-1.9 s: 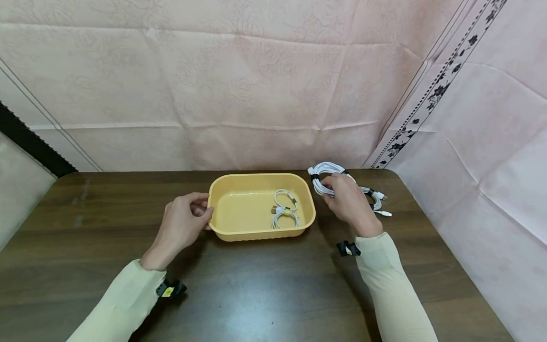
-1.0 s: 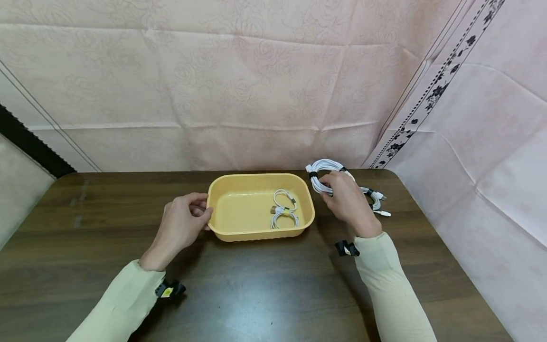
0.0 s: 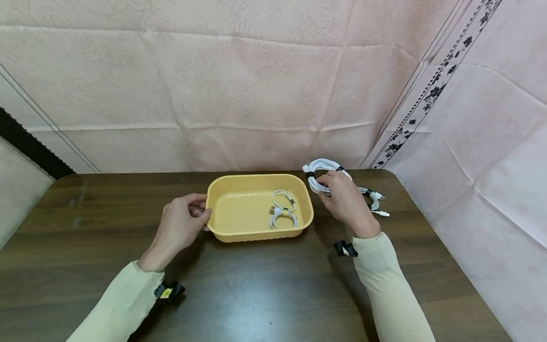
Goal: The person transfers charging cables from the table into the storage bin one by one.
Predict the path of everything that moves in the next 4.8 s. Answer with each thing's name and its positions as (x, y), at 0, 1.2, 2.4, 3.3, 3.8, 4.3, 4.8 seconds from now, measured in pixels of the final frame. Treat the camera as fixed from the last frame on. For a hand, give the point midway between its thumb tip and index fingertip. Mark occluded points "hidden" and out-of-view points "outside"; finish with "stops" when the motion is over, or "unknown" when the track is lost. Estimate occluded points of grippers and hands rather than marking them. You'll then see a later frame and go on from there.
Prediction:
large coiled white cable with black straps: (327, 178) (321, 178) (316, 178) (312, 178) (309, 179) (305, 180) (302, 182)
right hand: (316, 188) (310, 189) (305, 190) (302, 191) (299, 193) (295, 195) (294, 196)

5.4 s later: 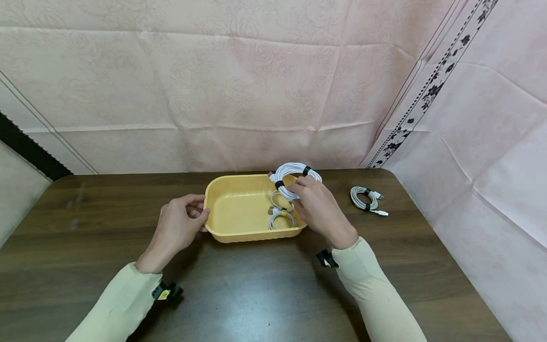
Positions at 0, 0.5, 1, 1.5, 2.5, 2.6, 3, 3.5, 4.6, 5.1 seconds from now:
large coiled white cable with black straps: (297, 181) (292, 183) (288, 184) (285, 185) (276, 187) (275, 187) (271, 188) (267, 189) (256, 192) (252, 197)
right hand: (289, 196) (284, 199) (282, 201) (279, 200) (271, 203) (269, 204) (268, 205) (264, 204) (254, 208) (250, 212)

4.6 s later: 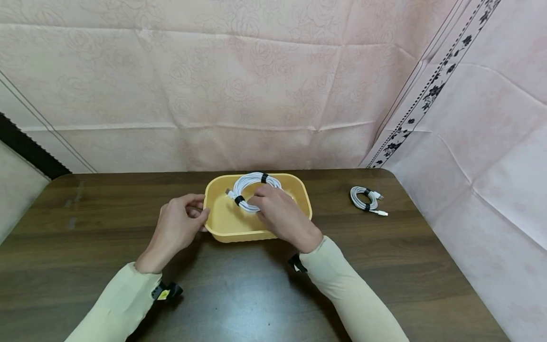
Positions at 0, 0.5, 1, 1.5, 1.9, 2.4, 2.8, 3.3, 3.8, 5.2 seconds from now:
large coiled white cable with black straps: (256, 192) (252, 197) (248, 199) (247, 203) (245, 204) (244, 207) stops
right hand: (254, 208) (250, 212) (248, 216) (247, 220) (244, 222) (243, 224) (249, 224) (250, 225) (245, 222) (262, 204)

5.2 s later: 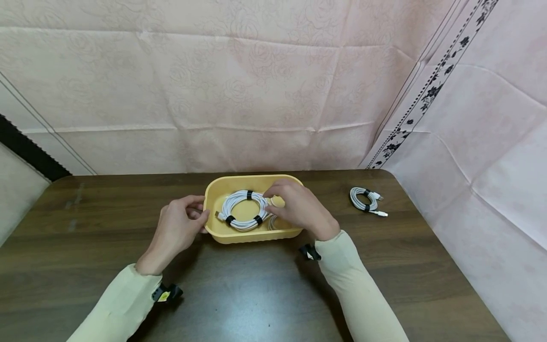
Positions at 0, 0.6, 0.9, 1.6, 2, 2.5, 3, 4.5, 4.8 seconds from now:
right hand: (262, 204) (269, 198) (275, 195) (282, 191) (288, 189) (297, 186) (301, 186) (322, 181) (325, 182)

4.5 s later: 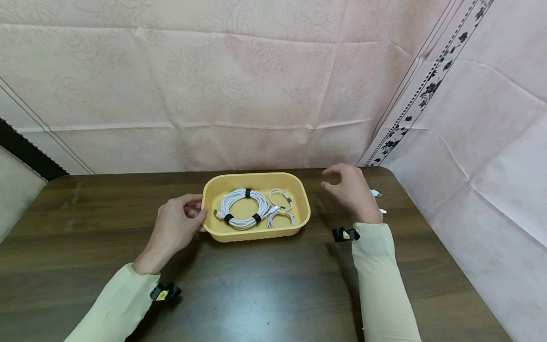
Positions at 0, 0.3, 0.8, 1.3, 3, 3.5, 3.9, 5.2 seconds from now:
small coiled white cable with black straps: (373, 196) (373, 196) (373, 196) (373, 196) (373, 196) (359, 195) stops
right hand: (321, 179) (324, 179) (331, 180) (337, 182) (351, 186) (352, 189) (352, 193) (352, 201)

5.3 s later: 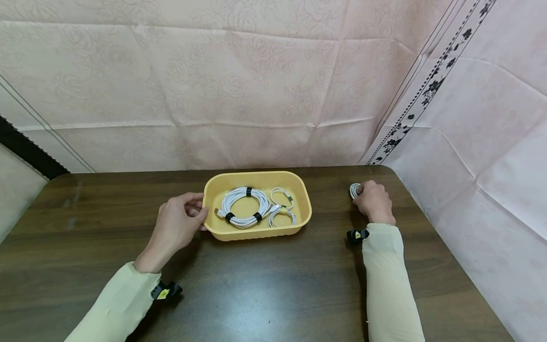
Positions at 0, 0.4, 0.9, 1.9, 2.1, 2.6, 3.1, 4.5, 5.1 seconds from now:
small coiled white cable with black straps: (362, 194) (361, 193) (360, 192) (359, 187) (359, 186) (357, 185) (354, 183) (349, 178) (344, 175)
right hand: (353, 199) (353, 196) (353, 194) (352, 190) (352, 189) (351, 187) (348, 185) (342, 182) (337, 180)

